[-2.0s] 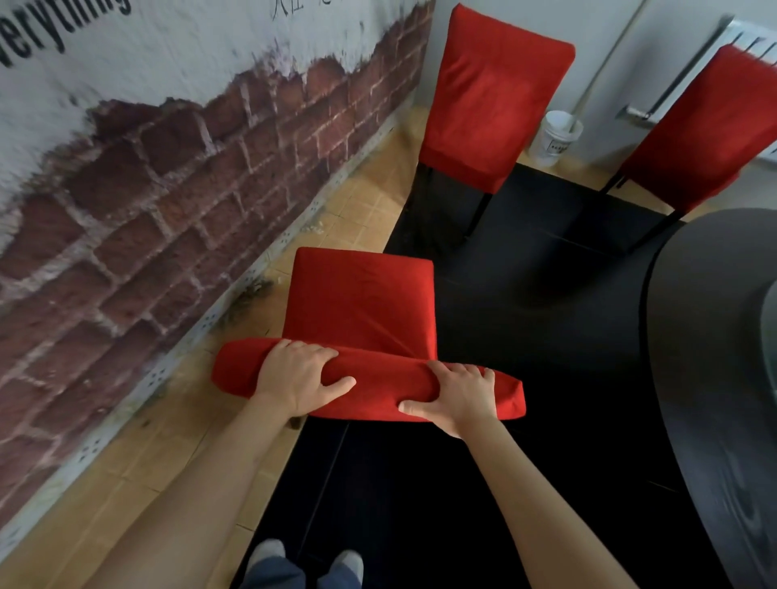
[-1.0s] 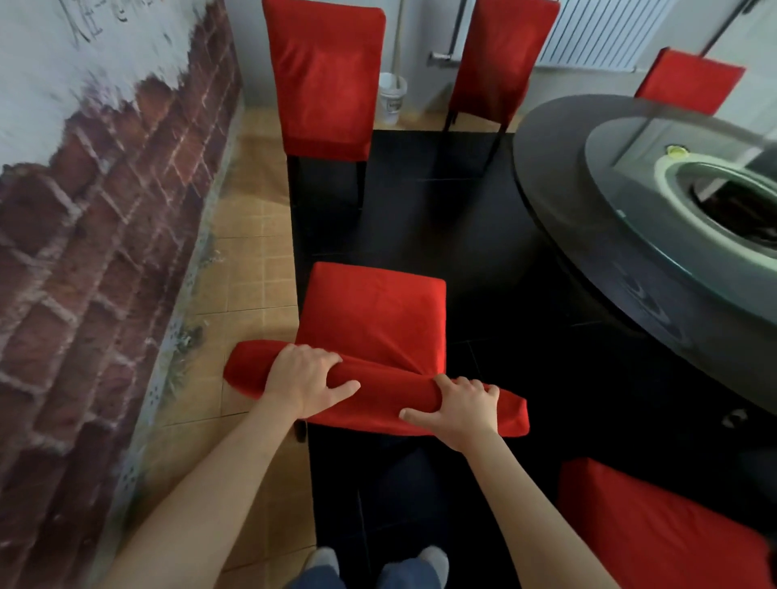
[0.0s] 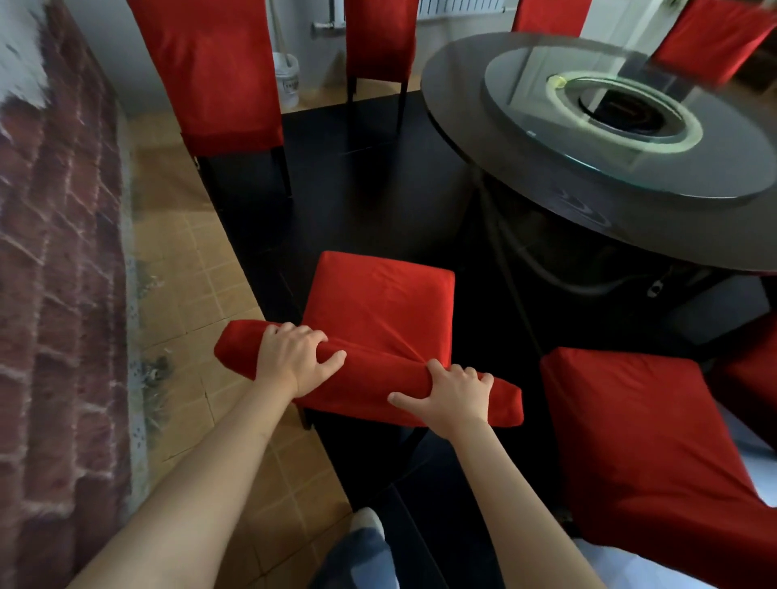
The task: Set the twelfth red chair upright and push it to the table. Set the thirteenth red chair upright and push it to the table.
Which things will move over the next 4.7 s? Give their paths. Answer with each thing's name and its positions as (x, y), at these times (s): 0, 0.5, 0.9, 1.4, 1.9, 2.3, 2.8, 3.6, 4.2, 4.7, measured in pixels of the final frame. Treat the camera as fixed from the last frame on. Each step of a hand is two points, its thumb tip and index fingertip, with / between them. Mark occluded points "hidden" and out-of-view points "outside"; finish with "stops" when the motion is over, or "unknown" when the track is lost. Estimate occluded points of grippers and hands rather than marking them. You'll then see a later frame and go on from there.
red covered dining chair: (374, 344) (370, 369) (354, 384) (347, 389) (372, 366) (395, 339) (425, 312) (451, 289) (459, 298) (463, 299)
left hand: (344, 348)/(323, 339) (327, 367)/(316, 353) (315, 382)/(312, 365) (313, 382)/(309, 370) (339, 358)/(333, 348) (364, 329)/(357, 323) (399, 301)/(390, 299) (430, 276)/(416, 276) (427, 277)/(412, 270) (398, 236)/(384, 225)
right hand: (388, 392)/(429, 375) (360, 433)/(416, 414) (337, 452)/(401, 444) (331, 456)/(402, 450) (365, 427)/(429, 421) (389, 394)/(441, 389) (426, 360)/(472, 358) (456, 327)/(498, 327) (452, 326)/(495, 328) (455, 284)/(475, 279)

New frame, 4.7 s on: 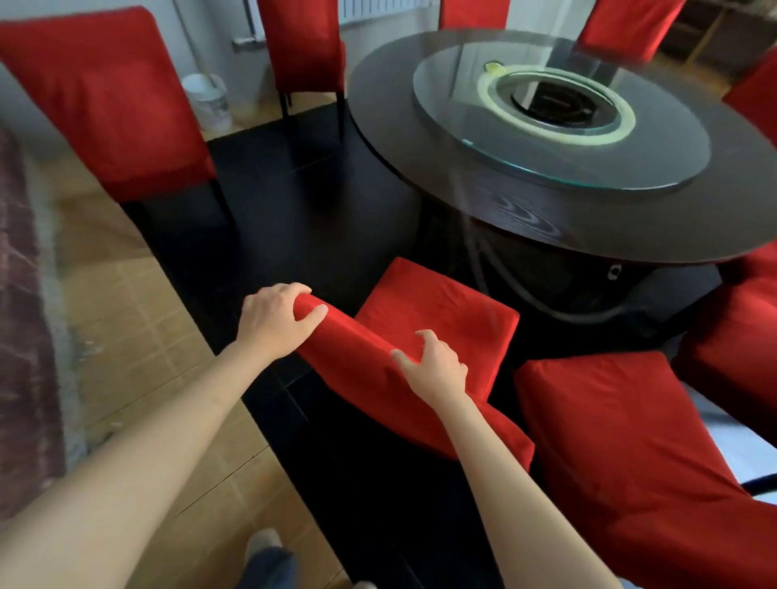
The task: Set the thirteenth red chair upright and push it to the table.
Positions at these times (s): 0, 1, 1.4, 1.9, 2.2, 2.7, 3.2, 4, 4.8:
red covered dining chair: (407, 358) (388, 271) stops
red covered dining chair: (121, 112) (121, 112) (121, 112) (121, 112) (121, 112) (66, 32) (71, 32) (59, 39) (51, 41)
left hand: (321, 303)/(306, 289) (5, 149)/outside (19, 95)/(2, 88) outside outside (50, 19)/(29, 12) (53, 17)/(42, 27) (39, 19)/(39, 33) (24, 22)/(27, 43)
right hand: (394, 345)/(418, 331) (117, 167)/(145, 147) (105, 107)/(122, 86) (68, 55)/(75, 26) (66, 35)/(70, 3) (89, 27)/(88, 1) (86, 27)/(102, 26) (65, 30)/(105, 41) (50, 38)/(96, 50)

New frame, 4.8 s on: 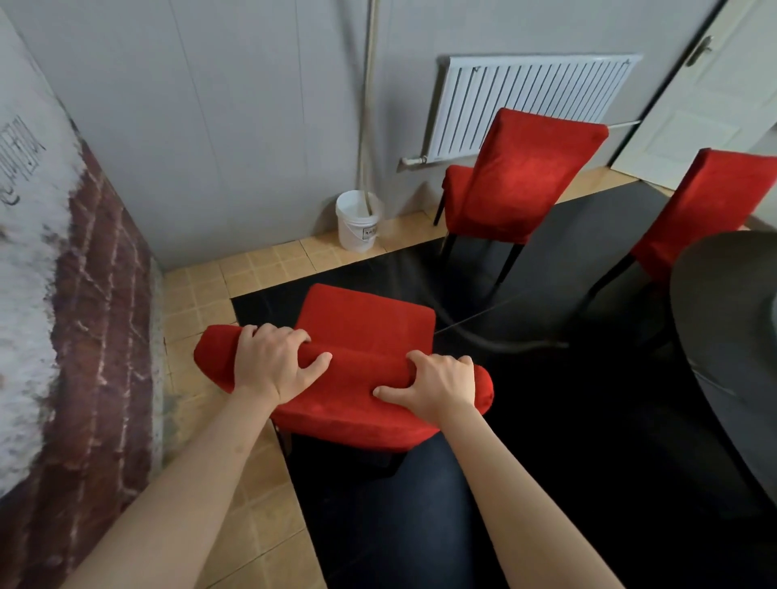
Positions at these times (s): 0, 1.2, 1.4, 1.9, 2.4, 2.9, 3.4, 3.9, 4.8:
red covered dining chair: (356, 368) (375, 313) (374, 313) (372, 334) (369, 345) (385, 330) (406, 301) (424, 283) (395, 302)
left hand: (331, 347)/(304, 346) (365, 269)/(343, 272) (365, 271)/(344, 274) (338, 288)/(328, 287) (328, 292)/(318, 290) (351, 274)/(339, 275) (382, 243)/(371, 245) (411, 223)/(398, 229) (356, 232)/(358, 237)
right hand: (371, 387)/(411, 372) (401, 298)/(437, 299) (396, 297)/(435, 303) (362, 326)/(409, 343) (345, 336)/(398, 354) (368, 314)/(416, 334) (399, 276)/(442, 295) (430, 246)/(467, 270) (354, 265)/(389, 300)

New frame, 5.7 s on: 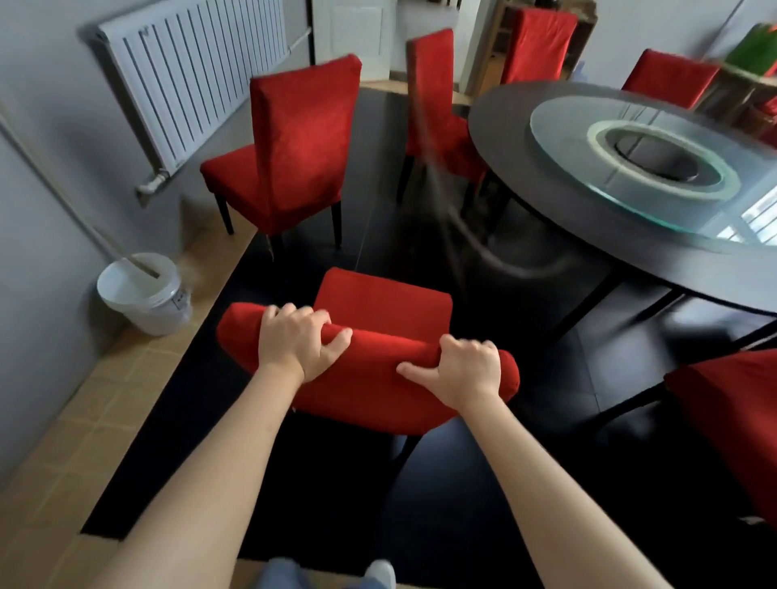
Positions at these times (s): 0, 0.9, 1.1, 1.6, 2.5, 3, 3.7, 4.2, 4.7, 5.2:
red covered dining chair: (370, 352) (345, 365) (343, 362) (311, 386) (265, 406) (274, 411) (274, 399) (273, 394) (273, 392) (323, 382)
left hand: (348, 326)/(322, 330) (328, 340)/(314, 335) (327, 339)/(314, 335) (298, 355)/(295, 347) (254, 377)/(261, 363) (273, 360)/(275, 348) (275, 345)/(271, 336) (277, 337)/(275, 329) (278, 337)/(276, 329) (328, 338)/(321, 330)
right hand: (397, 364)/(446, 363) (372, 388)/(426, 404) (370, 388)/(425, 405) (320, 420)/(376, 454) (256, 451)/(317, 495) (266, 438)/(327, 486) (268, 421)/(322, 470) (265, 411)/(321, 458) (267, 412)/(324, 458) (331, 407)/(386, 450)

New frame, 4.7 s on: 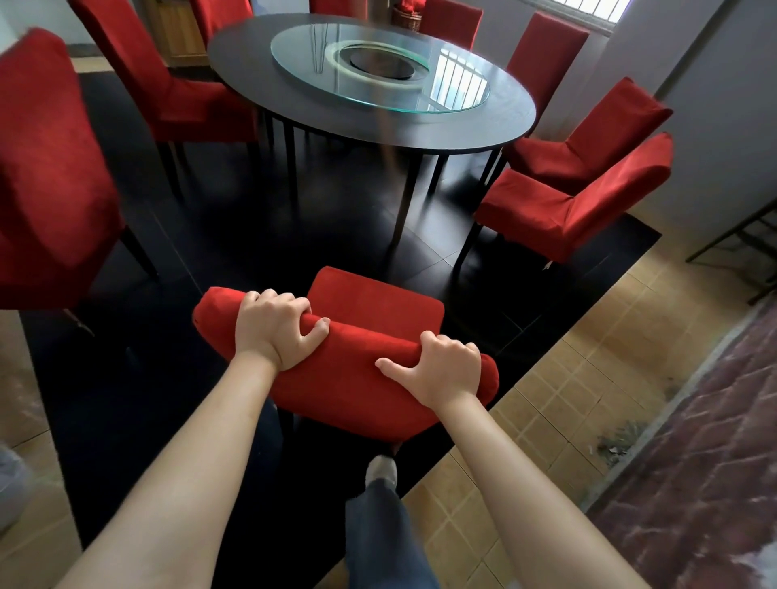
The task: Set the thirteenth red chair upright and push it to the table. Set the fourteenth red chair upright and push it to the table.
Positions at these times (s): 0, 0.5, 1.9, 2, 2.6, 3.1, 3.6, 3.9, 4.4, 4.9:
red covered dining chair: (356, 355) (377, 323) (473, 206) (478, 202) (489, 196) (496, 198) (407, 287) stops
left hand: (325, 315)/(298, 322) (358, 290)/(331, 298) (466, 189)/(438, 204) (471, 187)/(444, 202) (484, 179)/(455, 196) (491, 178)/(461, 194) (441, 173)/(412, 169) (348, 178)/(316, 175) (219, 171)/(184, 173) (142, 114)/(109, 116)
right hand: (378, 359)/(428, 357) (407, 325)/(451, 325) (497, 210)/(521, 212) (506, 203)/(524, 209) (517, 197)/(534, 199) (518, 199)/(531, 199) (483, 182)/(476, 171) (404, 166)/(399, 151) (287, 154)/(289, 139) (206, 109)/(208, 96)

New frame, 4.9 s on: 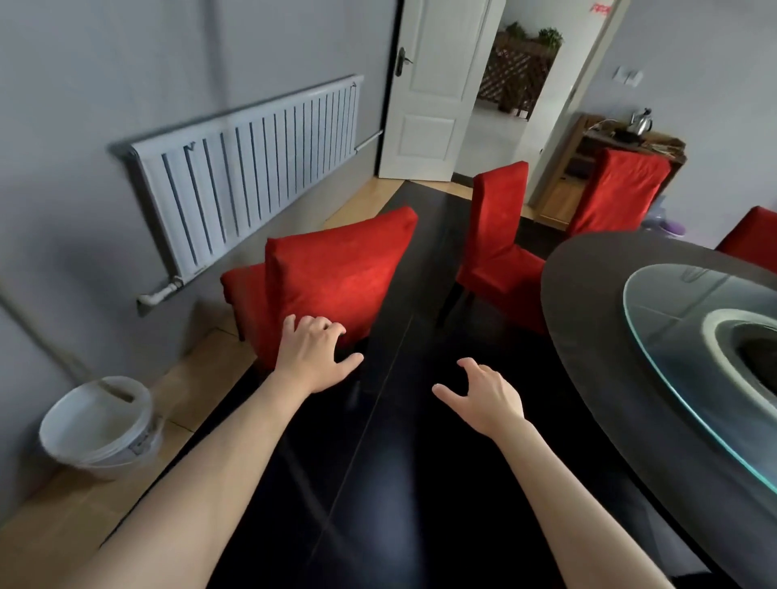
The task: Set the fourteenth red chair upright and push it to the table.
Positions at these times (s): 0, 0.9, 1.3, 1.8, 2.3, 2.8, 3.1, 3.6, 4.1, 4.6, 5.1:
red covered dining chair: (322, 285) (322, 285) (324, 280) (322, 283) (333, 293) (336, 305) (335, 308) (332, 322) (329, 328) (321, 335) (312, 349)
left hand: (361, 350)/(341, 328) (354, 224)/(334, 211) (349, 222)/(322, 223) (349, 223)/(322, 228) (344, 242)/(322, 246) (328, 248)/(310, 256) (326, 256)/(309, 265) (300, 269)/(287, 278) (283, 276)/(274, 284) (260, 287)/(262, 292) (228, 304)/(231, 302)
right hand: (435, 379)/(461, 354) (387, 239)/(404, 206) (373, 233)/(373, 201) (371, 237)/(375, 224) (367, 255)/(385, 246) (353, 271)/(380, 269) (350, 279)/(379, 277) (315, 300)/(354, 305) (299, 313)/(340, 318) (268, 324)/(308, 333) (222, 342)/(261, 357)

